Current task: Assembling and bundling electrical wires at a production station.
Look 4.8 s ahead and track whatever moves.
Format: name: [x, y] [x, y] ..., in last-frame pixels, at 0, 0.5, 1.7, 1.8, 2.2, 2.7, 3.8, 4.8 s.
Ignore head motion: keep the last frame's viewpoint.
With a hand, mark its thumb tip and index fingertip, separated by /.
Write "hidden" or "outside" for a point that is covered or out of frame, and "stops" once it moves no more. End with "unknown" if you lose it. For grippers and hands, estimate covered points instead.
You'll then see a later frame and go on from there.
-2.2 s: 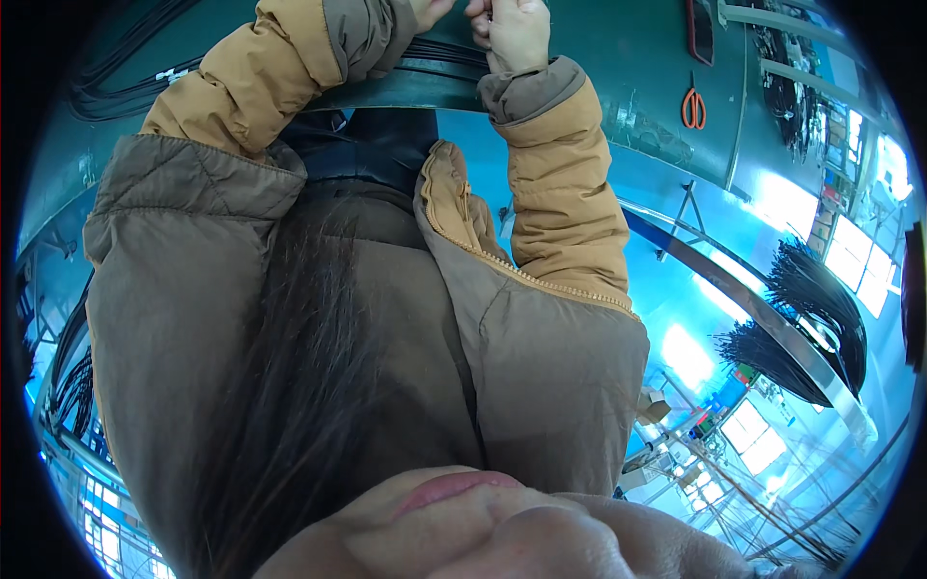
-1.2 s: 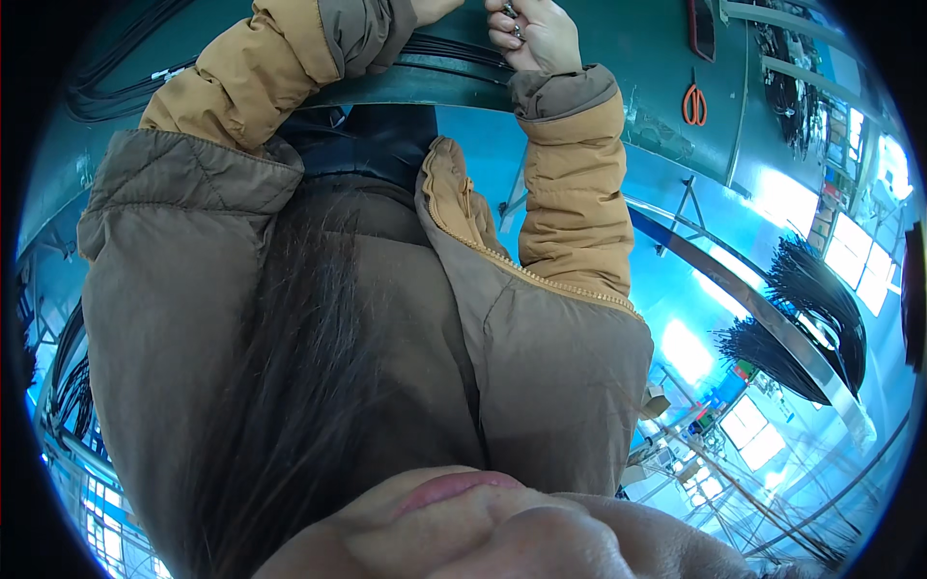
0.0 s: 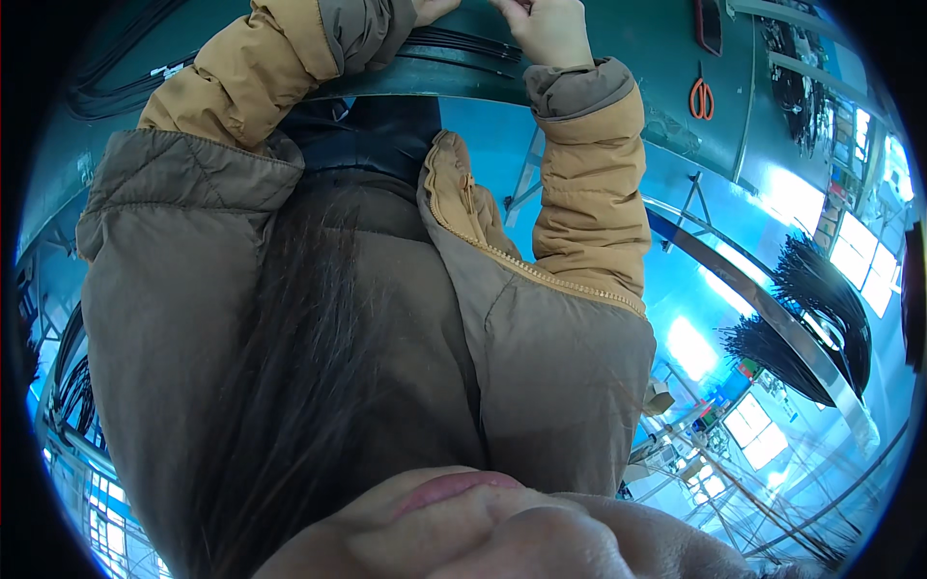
black cable with metal ends: hidden hidden hidden outside [377, 1] outside [358, 19] [344, 12]
left hand: outside outside outside outside [216, 28]/[214, 23] [238, 13]/[234, 8] [176, 42]/[174, 38] [162, 60]/[159, 57]
right hand: outside outside outside outside [525, 20]/[527, 29] [516, 16]/[516, 23] [540, 37]/[537, 46] [513, 52]/[523, 51]

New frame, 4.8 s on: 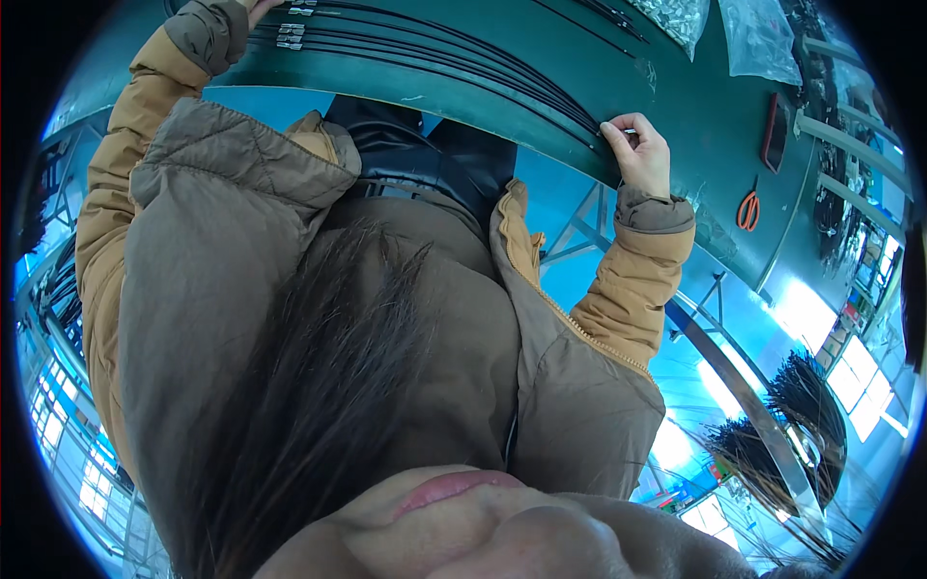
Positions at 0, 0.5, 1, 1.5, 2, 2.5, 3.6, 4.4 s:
black cable with metal ends: [463, 33] [464, 37] [535, 73] stops
black cable with metal ends: [579, 26] [579, 26] [593, 33] [606, 41] [604, 51] [589, 50] [590, 47] hidden
left hand: [276, 3]/outside [296, 5]/outside outside [587, 35]/[587, 28] [584, 40]/[591, 38] [599, 54]/[608, 47] [603, 54]/[603, 50] [607, 33]/[603, 28]
right hand: [601, 126]/[610, 127] [603, 129]/[610, 130] [654, 107]/[646, 95] [646, 67]/[636, 70] [636, 74]/[629, 65] [620, 52]/[605, 52] [648, 66]/[626, 64] [673, 87]/[664, 73]

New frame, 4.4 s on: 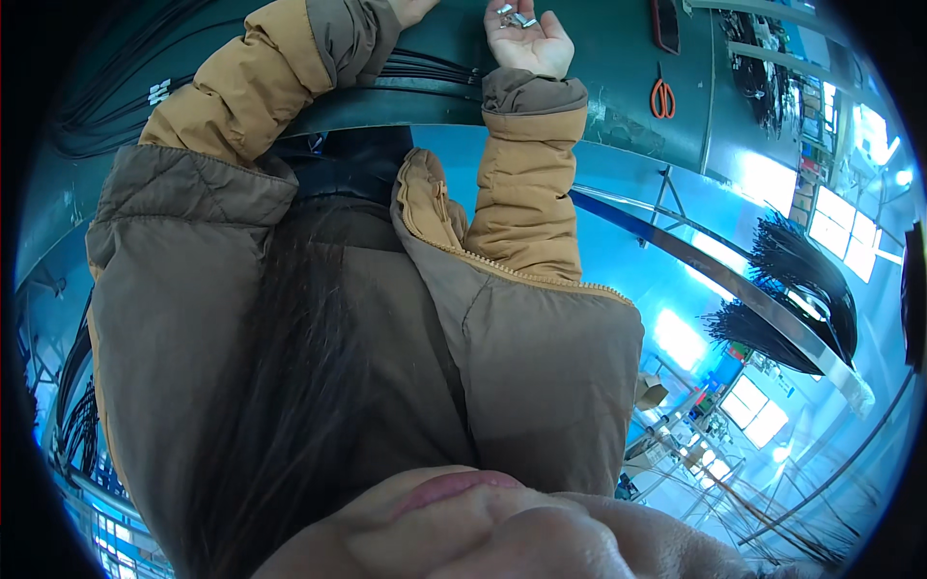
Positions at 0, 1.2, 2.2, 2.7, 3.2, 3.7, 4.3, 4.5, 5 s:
black cable with metal ends: hidden [337, 32] [404, 48] [404, 48] [404, 48] [404, 48] hidden hidden hidden
black cable with metal ends: hidden hidden outside [437, 8] [442, 2] [435, 8] [420, 1] stops
handful of small metal connectors: [516, 17] hidden hidden [508, 31] hidden hidden [484, 22] [479, 22] [474, 18]
left hand: outside [186, 53]/[186, 46] [217, 32]/[206, 33] [423, 9]/outside [425, 1]/outside [420, 8]/outside [445, 1]/outside [449, 3]/outside [442, 13]/[442, 6]
right hand: [539, 8]/outside [497, 33]/[493, 39] [535, 30]/[522, 26] outside/[494, 2] [487, 1]/[476, 1] [483, 1]/[476, 5] [483, 6]/outside [481, 7]/outside [473, 6]/outside

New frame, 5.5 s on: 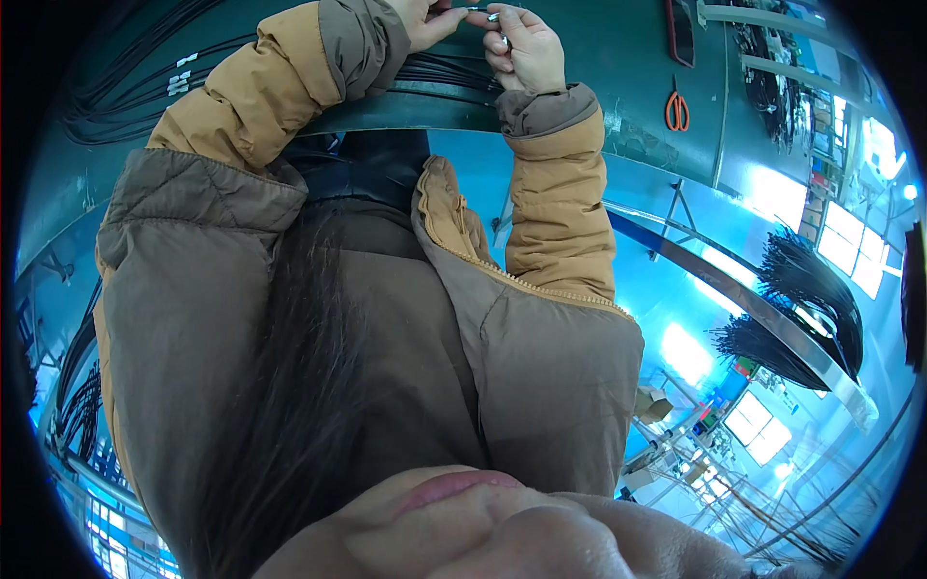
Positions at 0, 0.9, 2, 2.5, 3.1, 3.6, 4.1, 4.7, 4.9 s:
black cable with metal ends: [437, 9] [426, 1] [443, 7] [443, 9] [447, 10] [317, 25] [366, 24] stops
handful of small metal connectors: [501, 32] hidden hidden hidden hidden hidden hidden [480, 1] [475, 5]
left hand: [463, 12]/[461, 6] [458, 1]/outside [442, 13]/outside [450, 12]/outside [426, 11]/[418, 4] [215, 43]/[211, 41] [217, 28]/[216, 23] outside outside
right hand: [500, 11]/[485, 12] [499, 2]/[488, 3] outside/[481, 2] outside/[462, 3] [495, 14]/[495, 17] [503, 45]/[509, 46] [574, 37]/[569, 28] outside outside

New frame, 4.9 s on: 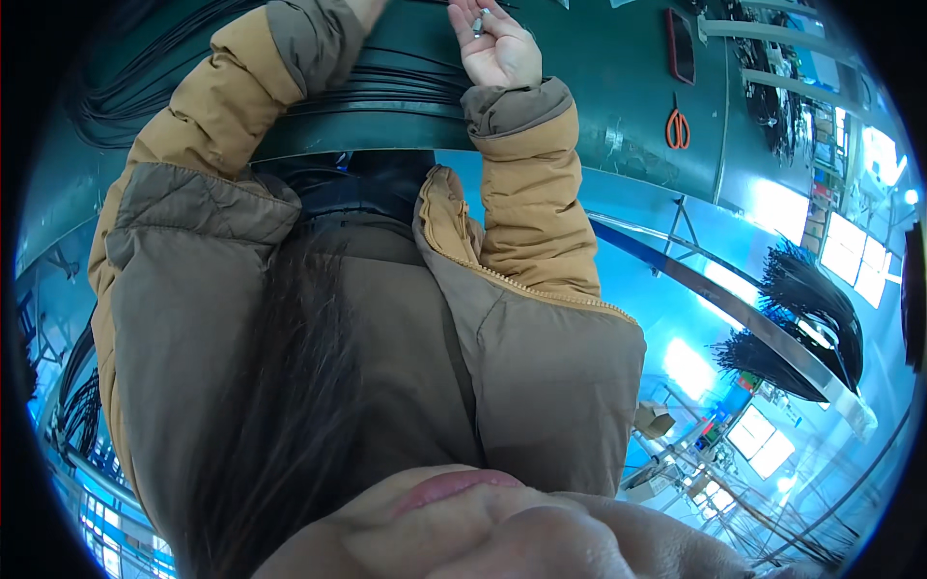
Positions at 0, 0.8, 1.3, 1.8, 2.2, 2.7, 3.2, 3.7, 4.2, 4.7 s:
black cable with metal ends: hidden [411, 14] [451, 20] [457, 25] [453, 32] [454, 34] [453, 33] [457, 22] [326, 2] [233, 3]
handful of small metal connectors: [479, 25] [515, 56] [510, 53] [504, 53] [511, 52] [512, 60] [514, 58] [510, 56] hidden hidden
left hand: outside [396, 15]/[402, 6] [465, 26]/[467, 22] [479, 26]/[477, 22] [473, 36]/[470, 30] [472, 38]/[467, 34] [471, 37]/[466, 33] [461, 47]/[457, 40] [473, 36]/[482, 19] outside
right hand: [486, 14]/[480, 2] [521, 31]/[514, 31] [520, 28]/[510, 28] [520, 24]/[501, 26] [520, 30]/[509, 28] [517, 26]/[504, 30] [519, 25]/[504, 29] [516, 21]/[502, 25] [488, 11]/[485, 12] outside

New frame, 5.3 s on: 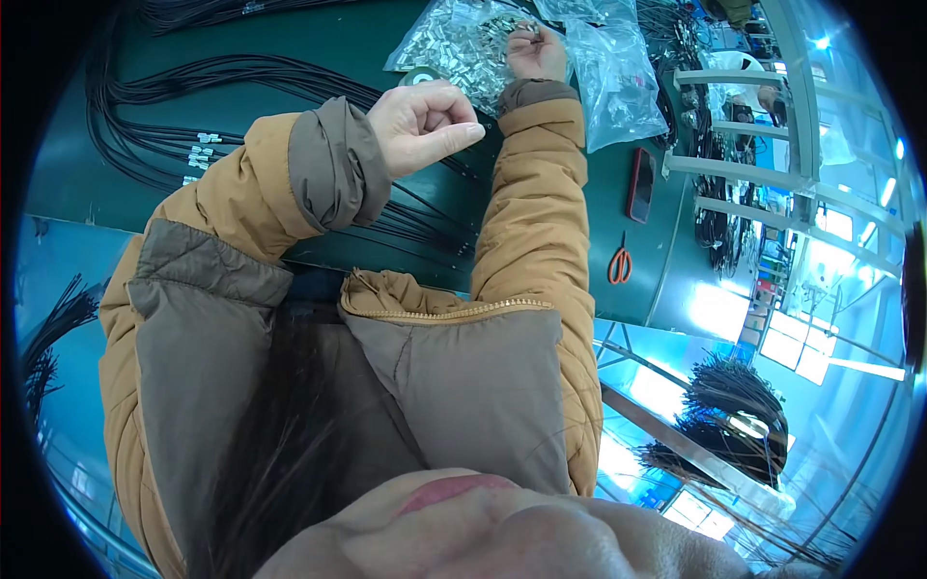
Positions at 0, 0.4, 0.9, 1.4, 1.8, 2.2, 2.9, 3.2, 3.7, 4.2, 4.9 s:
black cable with metal ends: [268, 75] [277, 75] [259, 77] [263, 77] [257, 80] [267, 92] [351, 147] [350, 150] [348, 153] [348, 153] hidden
black cable with metal ends: hidden hidden hidden hidden hidden hidden [375, 178] [375, 178] [375, 178] [380, 180] [449, 192]
handful of small metal connectors: [532, 35] [546, 51] [543, 49] [539, 47] [537, 56] [514, 172] [511, 218] [509, 227] [526, 227] [491, 199] [486, 200]
left hand: [462, 135]/[467, 135] [475, 146]/[480, 144] [466, 148]/[470, 144] [471, 146]/[475, 144] [460, 134]/[461, 130] [457, 152]/[455, 142] [225, 108]/[227, 99] [205, 113]/[209, 106] [267, 76]/[266, 66] [302, 124]/[324, 98] [423, 139]/[426, 132]
right hand: [529, 20]/[517, 19] [569, 28]/[549, 26] [456, 29]/[481, 21] [547, 20]/[533, 16] [540, 34]/[520, 34] [485, 152]/[482, 150] [491, 202]/[491, 206] [487, 214]/[487, 219] [505, 214]/[499, 222] [498, 170]/[484, 165] [487, 170]/[480, 163]

